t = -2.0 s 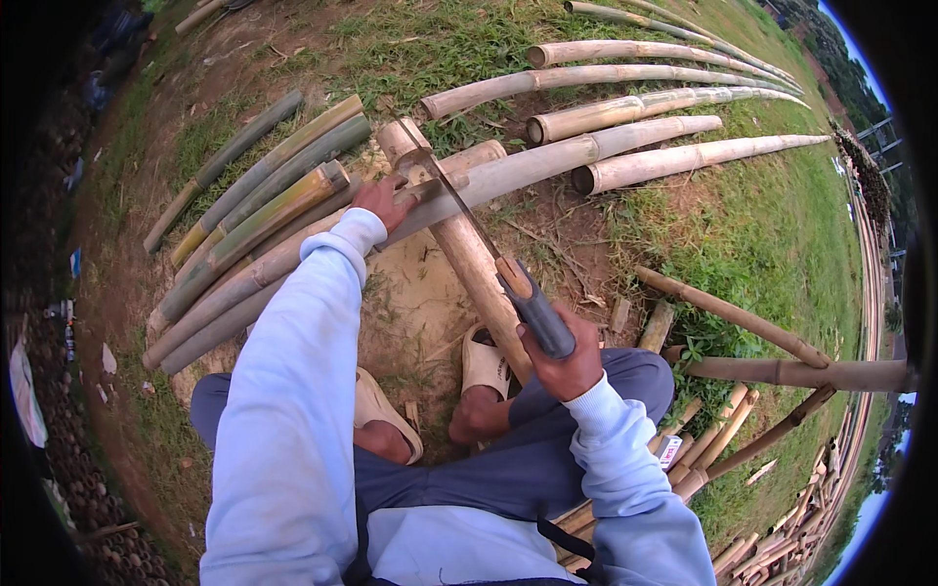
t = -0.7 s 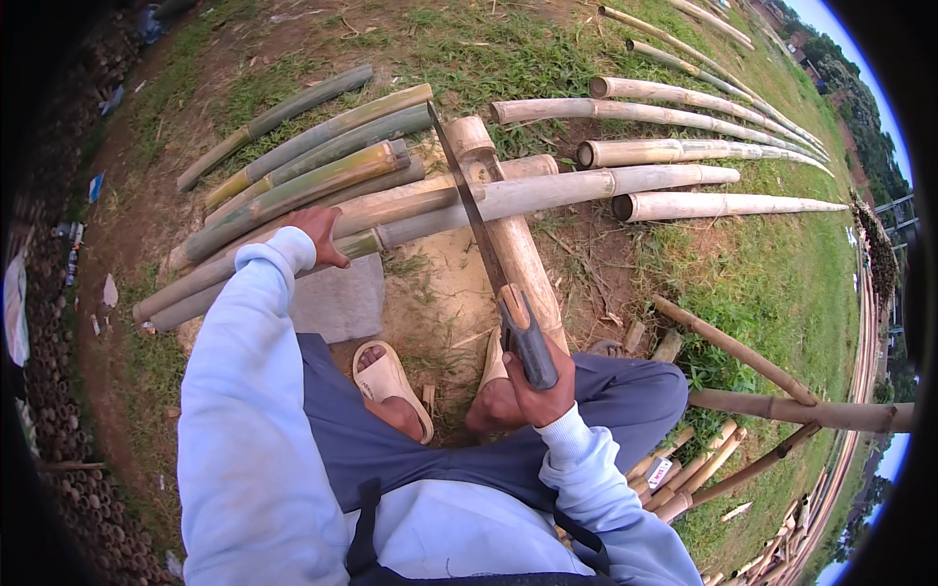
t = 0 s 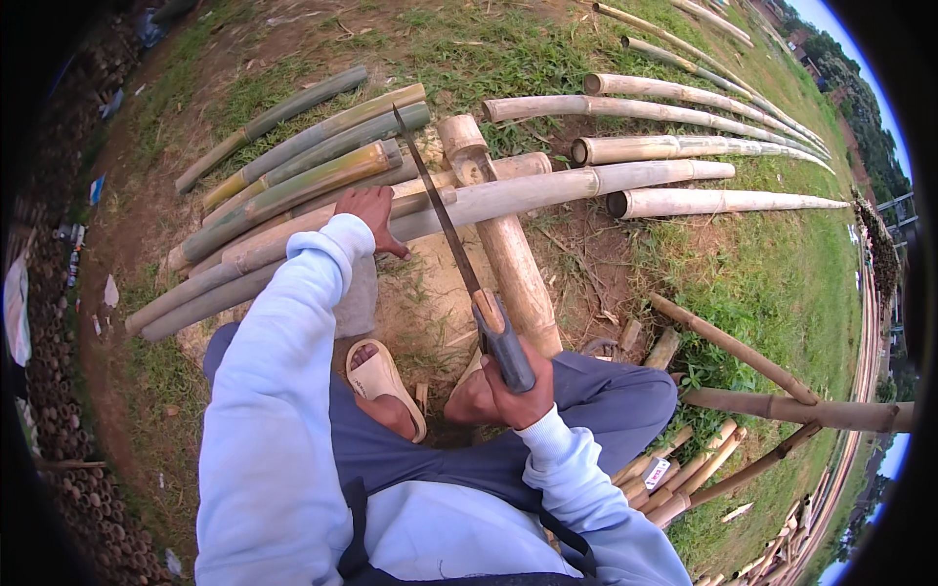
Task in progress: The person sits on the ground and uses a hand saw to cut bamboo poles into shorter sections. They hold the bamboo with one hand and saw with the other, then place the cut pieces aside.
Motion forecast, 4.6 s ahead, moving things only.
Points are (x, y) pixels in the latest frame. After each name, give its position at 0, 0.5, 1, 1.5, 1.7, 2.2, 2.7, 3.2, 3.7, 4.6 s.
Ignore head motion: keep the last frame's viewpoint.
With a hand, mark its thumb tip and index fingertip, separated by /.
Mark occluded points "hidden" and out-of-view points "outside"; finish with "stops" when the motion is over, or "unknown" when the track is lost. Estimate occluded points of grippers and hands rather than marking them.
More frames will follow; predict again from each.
hand saw with black and orange handle: (469, 275) (501, 270) (492, 273) (487, 235) (504, 305) (507, 312) (507, 318) (503, 312) (503, 312) (480, 227)
long gray-green bamboo pole: (457, 207) (483, 201) (490, 199) (491, 197) (480, 201) (478, 200) (478, 199) (477, 199) (475, 198) (485, 196)
left hand: (404, 255)/(387, 194) (414, 249)/(396, 202) (423, 242)/(403, 211) (422, 239)/(406, 210) (420, 246)/(404, 219) (420, 245)/(403, 217) (417, 243)/(402, 215) (419, 245)/(405, 213) (418, 243)/(402, 213) (419, 238)/(408, 194)
right hand: (485, 363)/(492, 347) (516, 358)/(524, 343) (507, 363)/(514, 346) (503, 320)/(509, 311) (526, 404)/(528, 375) (530, 411)/(529, 388) (535, 428)/(534, 399) (527, 416)/(524, 390) (528, 418)/(528, 392) (494, 304)/(499, 299)

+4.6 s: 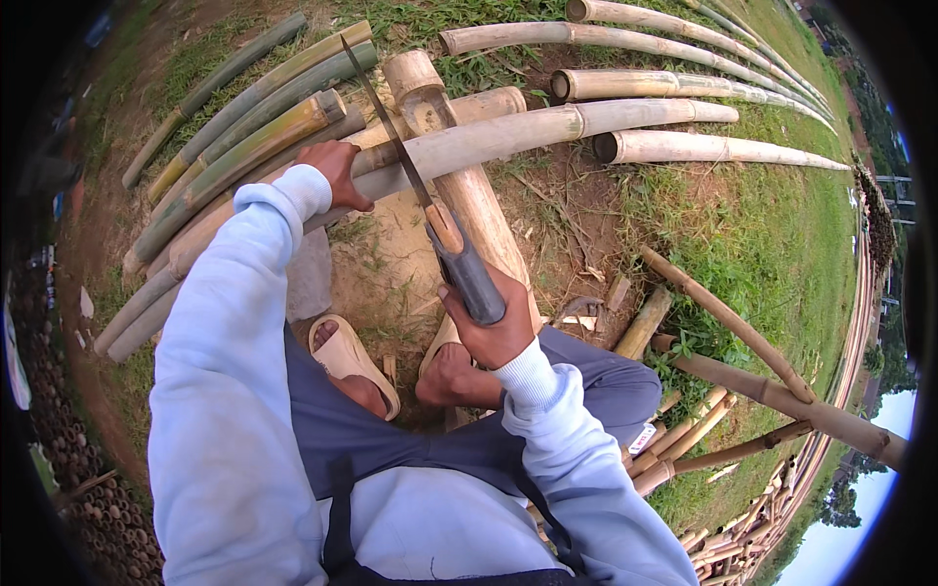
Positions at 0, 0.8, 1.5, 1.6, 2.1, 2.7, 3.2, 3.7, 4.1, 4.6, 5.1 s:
hand saw with black and orange handle: (424, 198) (448, 261) (409, 174) (409, 176) (414, 174) (395, 173) (386, 166) (397, 181) (436, 262) (452, 284) (461, 322)
long gray-green bamboo pole: (431, 155) (425, 157) (421, 162) (420, 160) (390, 174) (380, 177) stops
thin split bamboo strip: (220, 234) (215, 245) (217, 254) (217, 254) (234, 178) (254, 182) stops
left hand: (363, 207)/(349, 154) (362, 207)/(345, 166) (368, 214)/(350, 169) (370, 212)/(349, 168) (258, 209)/(241, 179) (244, 269)/(234, 229) (237, 254)/(233, 226) (238, 278)/(222, 237) (243, 278)/(231, 234) (241, 279)/(231, 234) (235, 278)/(227, 232)
right hand: (446, 292)/(452, 285) (482, 371)/(483, 352) (434, 269)/(438, 258) (433, 270)/(438, 260) (436, 269)/(442, 256) (418, 258)/(428, 251) (416, 250)/(427, 245) (421, 288)/(429, 280) (460, 365)/(463, 340) (477, 393)/(479, 361) (493, 437)/(495, 409)

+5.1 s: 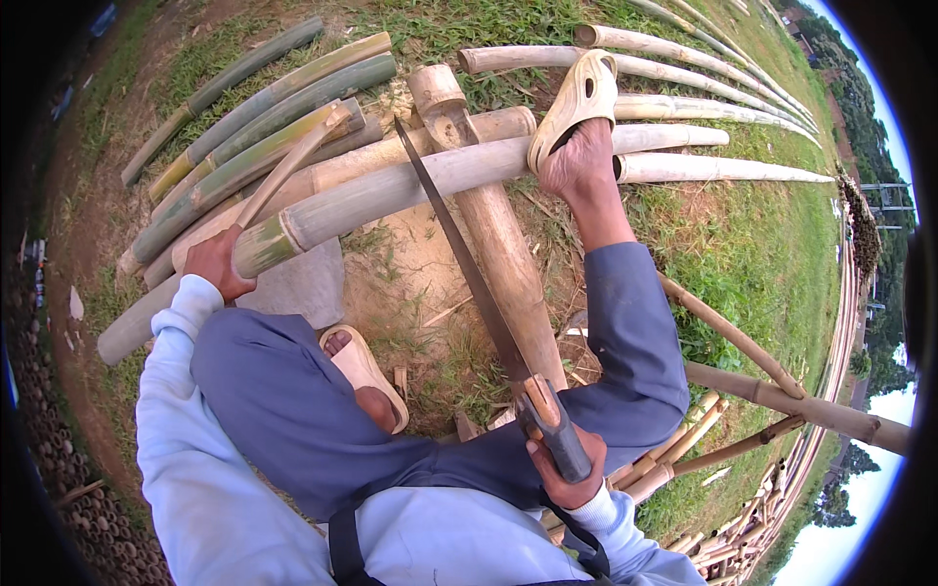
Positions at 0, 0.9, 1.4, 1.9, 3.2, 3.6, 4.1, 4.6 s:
hand saw with black and orange handle: (495, 325) (467, 264) (442, 168) (451, 198) (491, 288) (477, 287) (443, 194) (451, 214)
long gray-green bamboo pole: (413, 182) (437, 162) (422, 167) (424, 172) (414, 178) (415, 173) (415, 169) (417, 181)
left hand: (248, 277)/(242, 229) (244, 258)/(240, 214) (246, 258)/(243, 215) (249, 267)/(244, 221) (248, 269)/(242, 220) (239, 271)/(235, 223) (245, 266)/(241, 219) (255, 272)/(249, 223)
right hand: (527, 436)/(529, 408) (490, 358)/(498, 342) (457, 271)/(466, 267) (474, 298)/(479, 282) (519, 388)/(520, 364) (502, 395)/(509, 366) (461, 285)/(469, 278) (470, 308)/(475, 292)

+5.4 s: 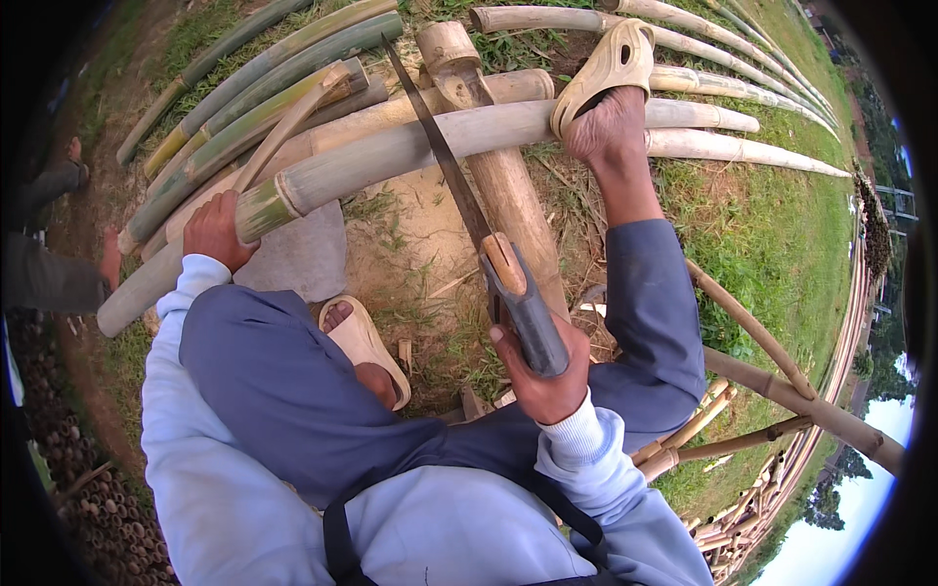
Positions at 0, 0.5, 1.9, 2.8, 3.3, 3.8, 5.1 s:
hand saw with black and orange handle: (476, 223) (523, 308) (442, 161) (446, 137) (509, 324) (442, 143) (451, 172)
left hand: (254, 239)/(239, 200) (251, 244)/(237, 201) (249, 246)/(235, 206) (253, 233)/(240, 194) (250, 234)/(238, 193) (253, 230)/(238, 188) (254, 258)/(242, 216)
right hand: (497, 333)/(505, 316) (546, 427)/(551, 408) (471, 259)/(481, 247) (463, 231)/(473, 226) (533, 455)/(537, 431) (456, 238)/(464, 231) (475, 277)/(480, 265)

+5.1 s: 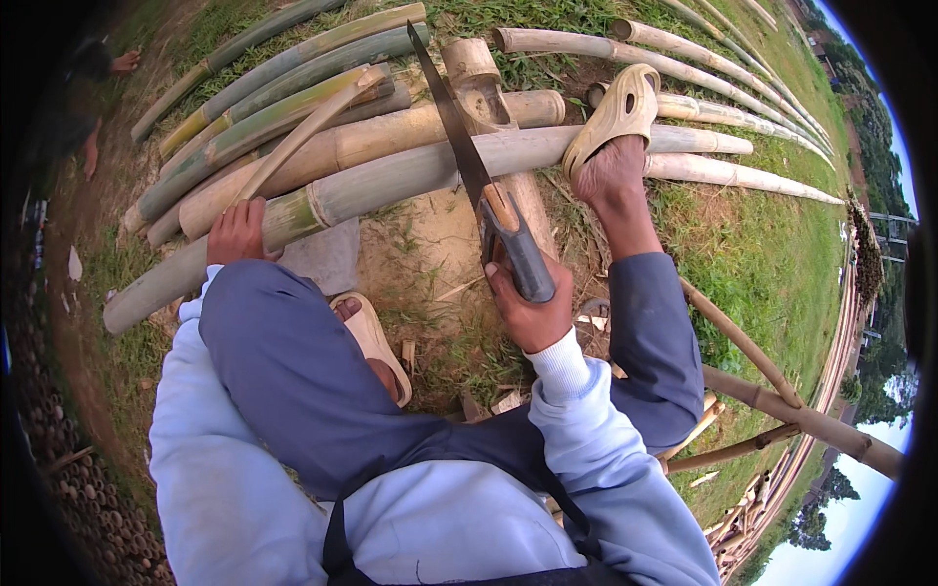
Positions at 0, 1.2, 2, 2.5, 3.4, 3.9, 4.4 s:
hand saw with black and orange handle: (475, 176) (492, 226) (503, 256) (509, 292) (491, 257) (479, 164) (477, 142)
left hand: (267, 247)/(261, 203) (271, 244)/(260, 202) (270, 241)/(261, 199) (268, 248)/(260, 203) (270, 240)/(260, 196) (271, 226)/(260, 184) (275, 232)/(263, 187)
right hand: (491, 273)/(496, 262) (514, 332)/(517, 311) (521, 358)/(524, 340) (522, 399)/(525, 376) (506, 370)/(511, 352) (487, 274)/(496, 274) (492, 245)/(500, 246)

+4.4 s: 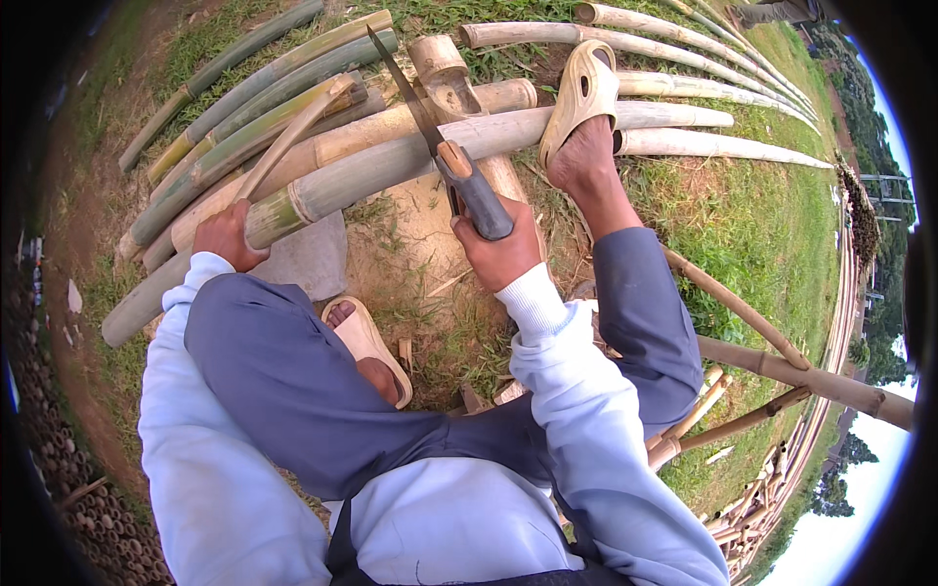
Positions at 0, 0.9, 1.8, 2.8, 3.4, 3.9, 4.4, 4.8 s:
hand saw with black and orange handle: (434, 138) (484, 287) (467, 237) (488, 300) (466, 245) (434, 127) (445, 166) (491, 297)
long gray-green bamboo pole: (415, 154) (405, 152) (404, 153) (405, 156) (401, 150) (439, 145) (420, 150) (413, 150)
right hand: (461, 234)/(469, 234) (507, 390)/(510, 367) (495, 328)/(497, 312) (516, 413)/(519, 388) (489, 345)/(493, 324) (439, 216)/(455, 219) (468, 247)/(472, 237) (513, 403)/(515, 377)

